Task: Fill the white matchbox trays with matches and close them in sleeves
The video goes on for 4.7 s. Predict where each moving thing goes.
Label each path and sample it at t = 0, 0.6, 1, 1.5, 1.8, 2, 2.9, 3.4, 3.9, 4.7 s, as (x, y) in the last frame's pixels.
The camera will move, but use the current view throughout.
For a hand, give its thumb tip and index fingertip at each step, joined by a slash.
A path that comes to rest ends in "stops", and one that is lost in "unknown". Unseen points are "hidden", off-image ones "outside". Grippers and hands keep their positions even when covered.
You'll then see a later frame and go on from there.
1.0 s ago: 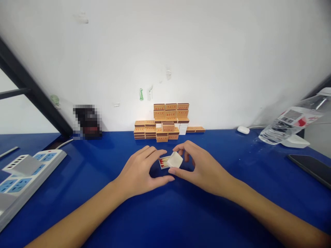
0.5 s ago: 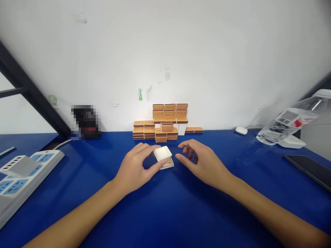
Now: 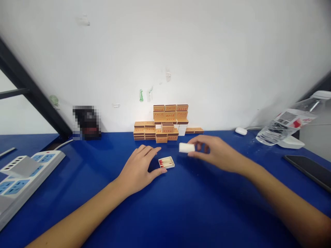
empty white matchbox tray: (187, 147) (199, 136) stops
white tray filled with matches: (167, 163) (167, 163) (167, 163) (167, 163) (167, 160) (173, 156) (176, 154) (178, 157) (181, 157) (179, 150)
orange matchbox sleeve: (199, 130) (199, 130) (196, 129) (159, 152) (157, 147) (158, 149) (162, 154) (167, 155) (169, 157) (165, 151)
left hand: (167, 170)/(162, 150) (164, 167)/(164, 158) (164, 169)/(163, 161) (164, 163)/(163, 145) (155, 155)/(157, 146) (154, 155)/(157, 146) (158, 157)/(162, 149) (161, 159)/(164, 149) (164, 162)/(166, 150) (160, 154)/(162, 146)
right hand: (190, 152)/(190, 146) (202, 137)/(203, 132) (195, 127)/(205, 129) (171, 145)/(175, 154) (171, 167)/(170, 159) (175, 161)/(172, 153) (177, 158)/(174, 151) (176, 154)/(174, 156) (175, 157)/(174, 157) (178, 154)/(175, 146)

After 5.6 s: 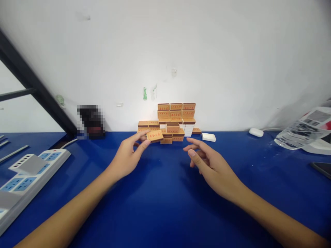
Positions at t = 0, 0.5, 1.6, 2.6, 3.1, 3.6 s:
orange matchbox sleeve: (155, 136) (144, 123) stops
left hand: (151, 140)/(152, 131) (149, 128)/(151, 123) (163, 176)/(165, 156) stops
right hand: (189, 150)/(185, 140) (185, 157)/(182, 158) (185, 165)/(179, 154) stops

